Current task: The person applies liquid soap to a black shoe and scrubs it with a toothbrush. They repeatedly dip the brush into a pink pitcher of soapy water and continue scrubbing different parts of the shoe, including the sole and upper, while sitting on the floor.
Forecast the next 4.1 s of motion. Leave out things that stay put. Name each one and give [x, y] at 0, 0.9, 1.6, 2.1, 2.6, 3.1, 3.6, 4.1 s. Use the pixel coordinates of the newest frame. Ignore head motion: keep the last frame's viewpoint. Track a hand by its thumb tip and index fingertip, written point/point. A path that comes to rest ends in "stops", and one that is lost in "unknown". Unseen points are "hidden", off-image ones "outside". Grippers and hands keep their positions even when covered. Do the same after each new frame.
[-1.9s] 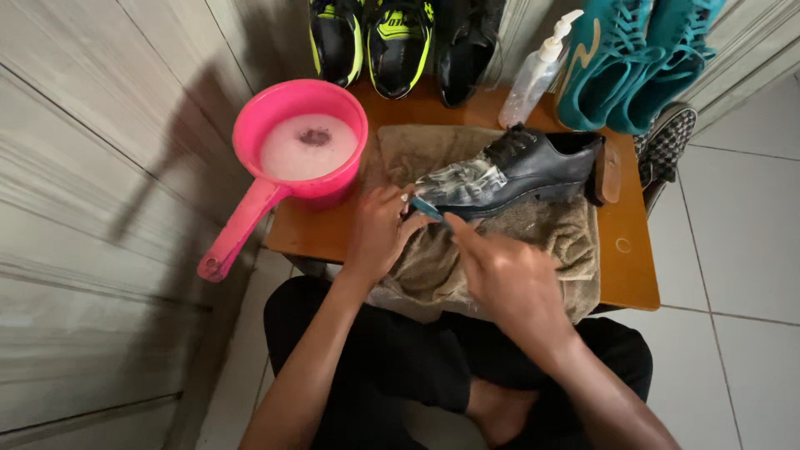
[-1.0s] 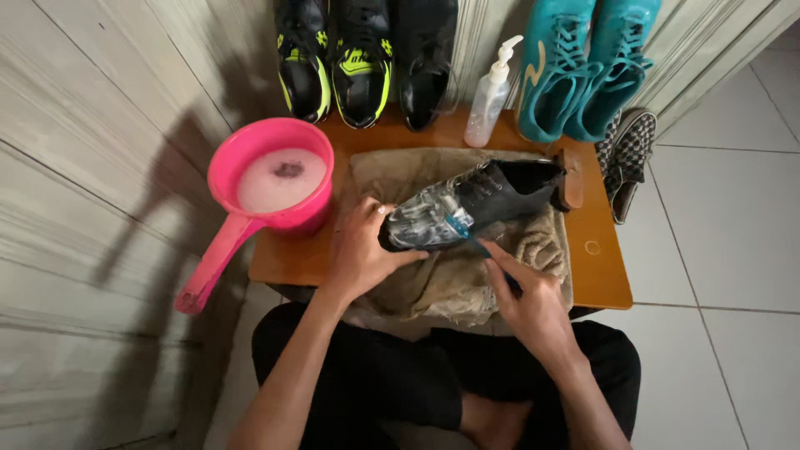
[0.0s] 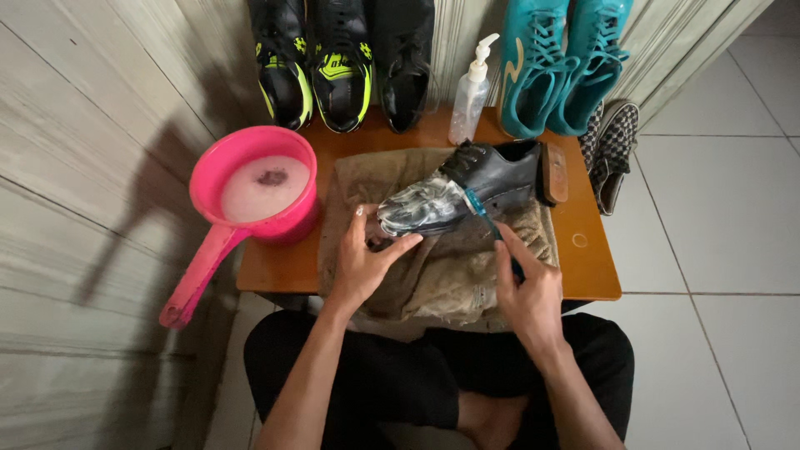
black leather dress shoe: [458, 193] [460, 179] [457, 179] [457, 178] [457, 176] [458, 172] [457, 186] [456, 203]
blue toothbrush: [489, 222] [458, 220] [425, 233] [422, 225] [425, 221] [486, 212] [483, 229] [427, 208]
left hand: [426, 240]/[387, 207] [406, 224]/[385, 215] [399, 225]/[386, 213] [396, 226]/[384, 212] [395, 222]/[386, 213] [398, 221]/[388, 211] [399, 232]/[381, 214] [375, 247]/[358, 250]
right hand: [499, 247]/[491, 225] [477, 250]/[476, 224] [446, 254]/[436, 249] [466, 257]/[455, 253] [458, 236]/[440, 228] [492, 235]/[484, 235] [497, 252]/[489, 234] [442, 227]/[439, 218]

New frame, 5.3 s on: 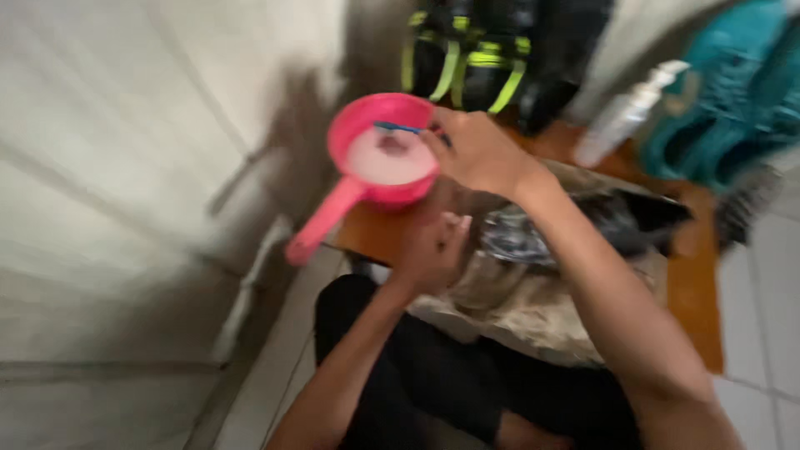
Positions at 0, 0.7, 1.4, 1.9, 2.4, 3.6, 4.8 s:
black leather dress shoe: [581, 228] [586, 236] [576, 234] [565, 213] [564, 220] [565, 219] [560, 215]
blue toothbrush: [410, 130] [621, 272] [638, 197] [602, 244] [606, 228] [553, 233] [596, 246]
left hand: [467, 221]/[452, 248] [521, 280]/[502, 216] [536, 275]/[505, 223] [505, 231]/[473, 201] [505, 236]/[471, 204] [510, 248]/[478, 214] [503, 237]/[462, 207]
right hand: [427, 137]/[439, 140] [635, 299]/[627, 292] [658, 233]/[639, 244] [587, 274]/[584, 267] [601, 264]/[600, 248] [561, 248]/[555, 241] [597, 277]/[606, 259]

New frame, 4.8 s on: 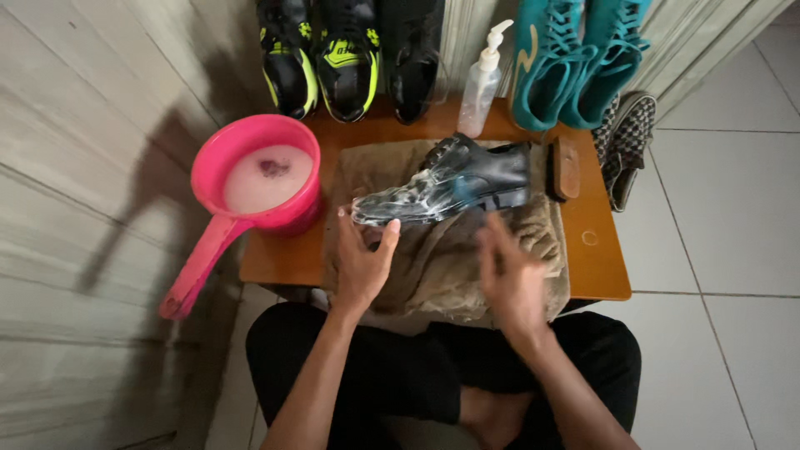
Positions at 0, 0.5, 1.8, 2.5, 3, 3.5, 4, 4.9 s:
blue toothbrush: [479, 207] [496, 216] [514, 186] [512, 238] [531, 245] stops
clear pump soap bottle: [480, 90] [480, 90] [480, 90] [480, 90] [480, 90] [551, 74] [510, 250] [481, 236]
left hand: [396, 223]/[355, 204] [392, 210]/[363, 200] [391, 215]/[365, 203] [389, 208]/[387, 197] [389, 214]/[379, 203] [388, 215]/[372, 205] [390, 211]/[342, 196] [390, 215]/[365, 201]
right hand: [484, 237]/[488, 217] [491, 241]/[494, 223] [500, 212]/[499, 192] [497, 249]/[506, 237] [467, 63]/outside [659, 11]/outside [498, 221]/[540, 182] [468, 197]/[465, 154]

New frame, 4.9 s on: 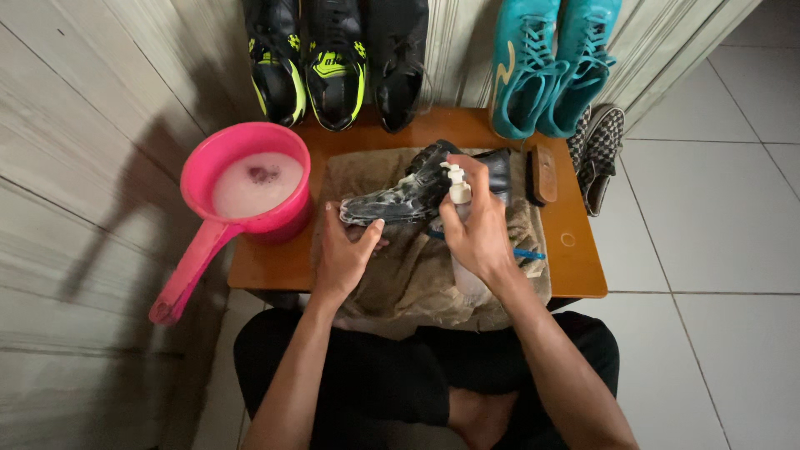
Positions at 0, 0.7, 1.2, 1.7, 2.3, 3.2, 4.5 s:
blue toothbrush: [515, 252] [515, 252] [515, 252] [515, 252] [515, 252] [515, 252] [512, 217]
clear pump soap bottle: [466, 238] [465, 237] [467, 249] [490, 243] [565, 202] [469, 97] [474, 98]
left hand: [378, 219]/[354, 206] [379, 218]/[355, 207] [378, 214]/[334, 194] [380, 219]/[359, 207] [375, 218]/[351, 202] [374, 227]/[358, 213] [375, 213]/[357, 203]
right hand: [454, 200]/[451, 160] [451, 201]/[448, 162] [449, 219]/[453, 179] [479, 197]/[487, 159] [581, 152]/[581, 126] [460, 67]/[471, 63] [499, 255]/[499, 244]

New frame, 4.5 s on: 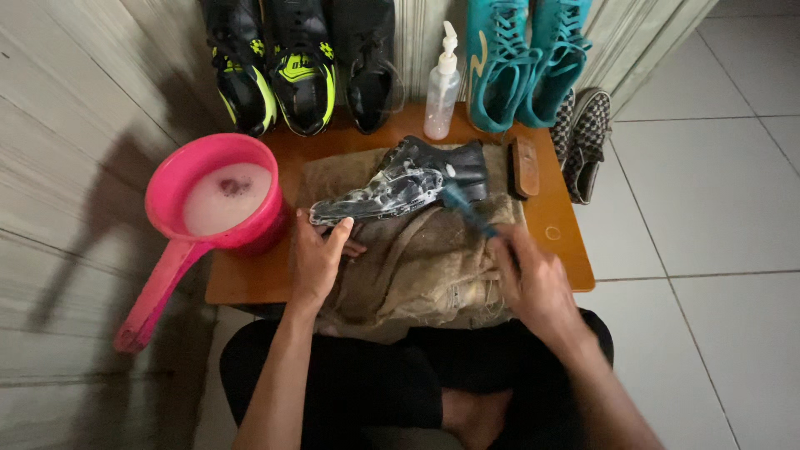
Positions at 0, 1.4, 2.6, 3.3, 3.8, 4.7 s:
blue toothbrush: [475, 219] [466, 202] [426, 197] [414, 197] [446, 182] [407, 234]
left hand: [348, 218]/[331, 208] [353, 228]/[323, 208] [355, 227]/[332, 217] [358, 231]/[316, 202] [356, 228]/[323, 203] [349, 222]/[328, 210]
right hand: [477, 254]/[477, 242] [468, 216]/[468, 216] [454, 207]/[447, 197] [429, 214]/[418, 197] [444, 209]/[433, 200] [433, 245]/[417, 223]

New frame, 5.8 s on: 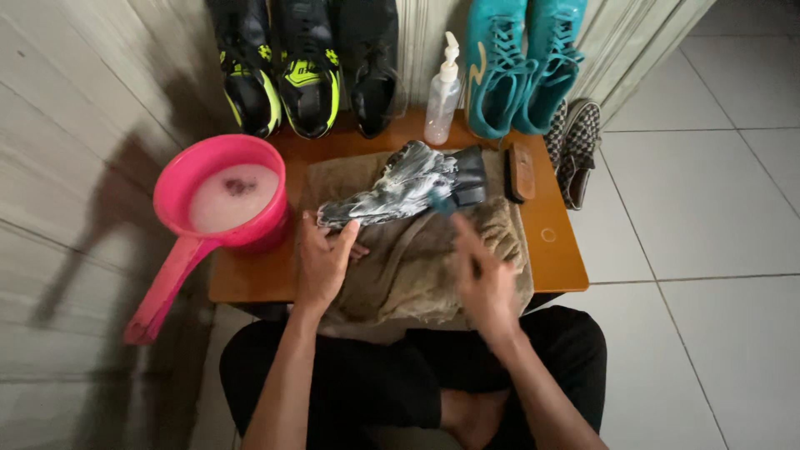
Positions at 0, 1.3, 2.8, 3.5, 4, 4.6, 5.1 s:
blue toothbrush: [455, 219] [486, 194] [499, 181] [510, 196] [502, 198] [477, 221] [478, 227]
left hand: [354, 222]/[323, 206] [347, 230]/[344, 221] [347, 235]/[333, 219] [348, 225]/[356, 226] [352, 223]/[359, 223] [343, 215]/[361, 227] [344, 219]/[333, 211]
right hand: [470, 238]/[459, 209] [505, 198]/[500, 176] [504, 197]/[497, 177] [509, 215]/[505, 191] [498, 223]/[495, 198] [487, 237]/[481, 221] [489, 244]/[482, 227]

